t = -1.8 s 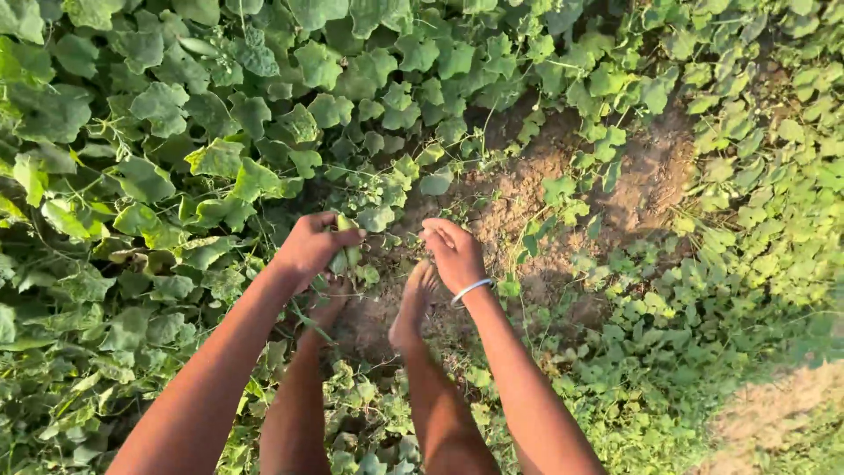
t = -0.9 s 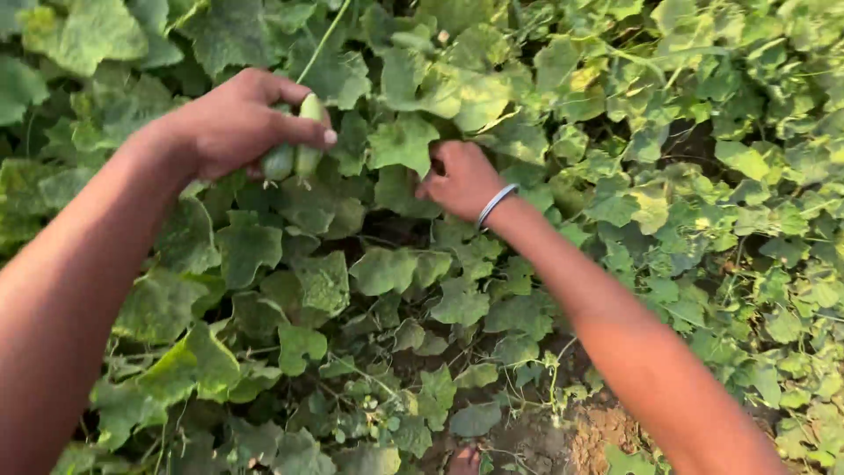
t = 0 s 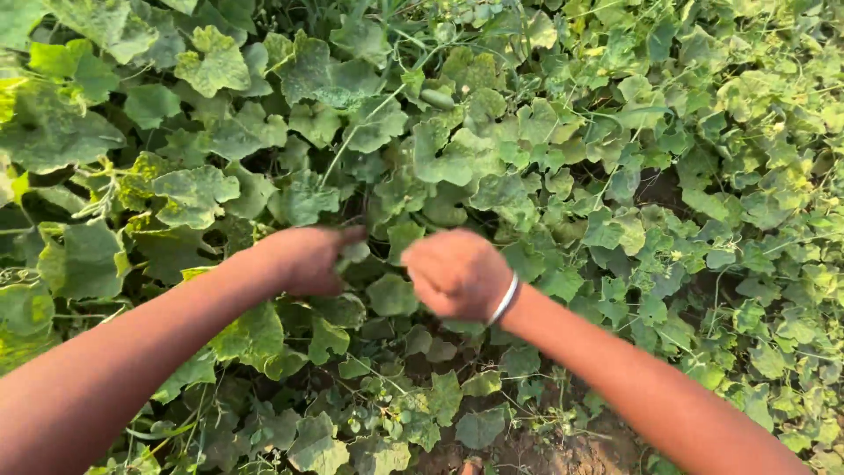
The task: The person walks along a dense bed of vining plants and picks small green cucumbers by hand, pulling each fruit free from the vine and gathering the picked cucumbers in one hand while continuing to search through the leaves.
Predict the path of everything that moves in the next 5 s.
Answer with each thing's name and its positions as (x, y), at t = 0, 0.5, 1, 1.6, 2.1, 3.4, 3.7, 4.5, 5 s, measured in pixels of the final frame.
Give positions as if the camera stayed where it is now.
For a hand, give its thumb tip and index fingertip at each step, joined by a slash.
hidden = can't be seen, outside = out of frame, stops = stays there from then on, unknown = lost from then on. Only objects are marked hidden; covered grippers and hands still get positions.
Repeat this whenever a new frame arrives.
bunch of small green cucumbers: hidden hidden hidden (211, 271) hidden (297, 263) (255, 294) hidden hidden
left hand: (334, 284)/(358, 219) (328, 184)/(321, 91) (344, 307)/(363, 262) (232, 290)/(224, 249) (285, 364)/(289, 298) (285, 295)/(305, 263) (265, 309)/(275, 300) (260, 323)/(287, 296) (268, 320)/(282, 279)
right hand: (415, 275)/(411, 260) (403, 311)/(395, 248) (398, 271)/(386, 227) (316, 298)/(314, 255) (320, 294)/(311, 261) (357, 335)/(325, 303) (338, 334)/(319, 302) (311, 263)/(315, 217) (323, 253)/(335, 229)

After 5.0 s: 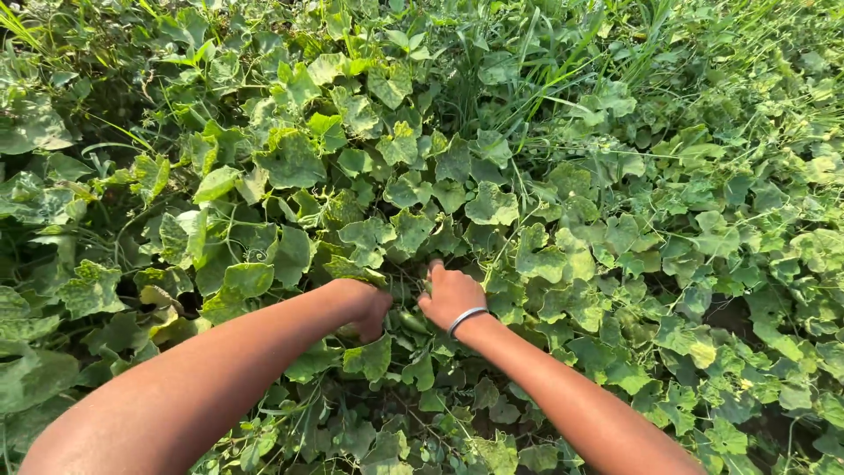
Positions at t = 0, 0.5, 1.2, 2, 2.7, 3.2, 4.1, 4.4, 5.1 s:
bunch of small green cucumbers: hidden (366, 310) (376, 302) (595, 287) (553, 314) (532, 308) (604, 385) (539, 341) (469, 329)
small green cucumber: (413, 322) (413, 322) hidden hidden hidden (659, 379) (771, 443) hidden hidden
left hand: (364, 342)/(378, 312) (379, 329)/(376, 311) (391, 315)/(391, 299) (601, 306)/(582, 291) (573, 311)/(561, 312) (549, 313)/(538, 318) (621, 412)/(610, 384) (551, 361)/(544, 350) (475, 350)/(477, 324)
right hand: (424, 297)/(437, 279) (455, 327)/(464, 314) (449, 330)/(464, 320) (491, 331)/(496, 332) (490, 358)/(497, 366) (568, 356)/(550, 348) (682, 386)/(631, 368) (610, 369)/(579, 360) (511, 372)/(513, 366)

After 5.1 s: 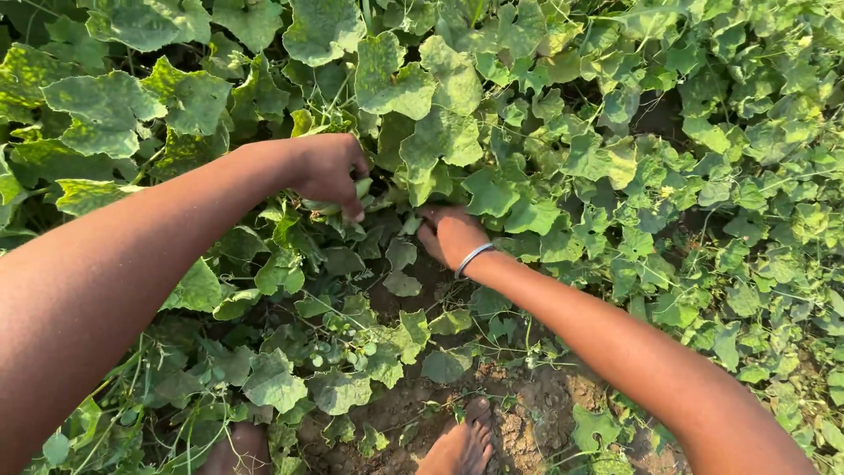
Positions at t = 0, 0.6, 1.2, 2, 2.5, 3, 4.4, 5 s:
bunch of small green cucumbers: (346, 197) (355, 198) (365, 204) (389, 199) (389, 204) (385, 202) (394, 191) (403, 191)
left hand: (354, 221)/(358, 188) (359, 225)/(356, 202) (375, 230)/(364, 217) (391, 231)/(384, 212) (391, 235)/(382, 215) (391, 229)/(383, 209) (395, 218)/(386, 202) (406, 221)/(395, 200)
right hand: (421, 228)/(424, 221) (394, 211)/(410, 204) (411, 228)/(422, 231) (409, 215)/(417, 210) (397, 228)/(414, 215) (393, 241)/(406, 231) (430, 225)/(448, 223) (414, 236)/(446, 235)

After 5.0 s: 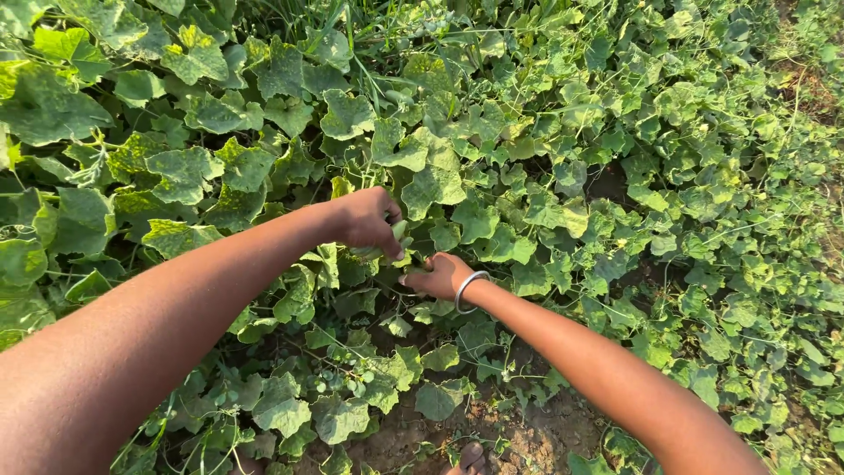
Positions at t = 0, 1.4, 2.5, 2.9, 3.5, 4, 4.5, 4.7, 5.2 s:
bunch of small green cucumbers: (394, 236) (413, 235) (618, 309) (585, 290) (594, 291) (603, 333) (577, 339) (585, 330) (638, 348)
small green cucumber: hidden hidden hidden hidden hidden (631, 358) (590, 342) (590, 329) (645, 352)
left hand: (397, 260)/(388, 244) (423, 255)/(413, 242) (637, 323)/(632, 313) (602, 304)/(595, 294) (613, 303)/(608, 292) (622, 353)/(615, 340) (595, 357)/(580, 338) (606, 340)/(589, 322) (665, 342)/(649, 331)
right hand: (405, 282)/(434, 283) (405, 278)/(404, 274) (427, 337)/(438, 343) (445, 345)/(445, 331) (493, 364)/(482, 359) (656, 335)/(621, 331) (606, 340)/(588, 328) (603, 326)/(583, 317) (649, 339)/(629, 322)

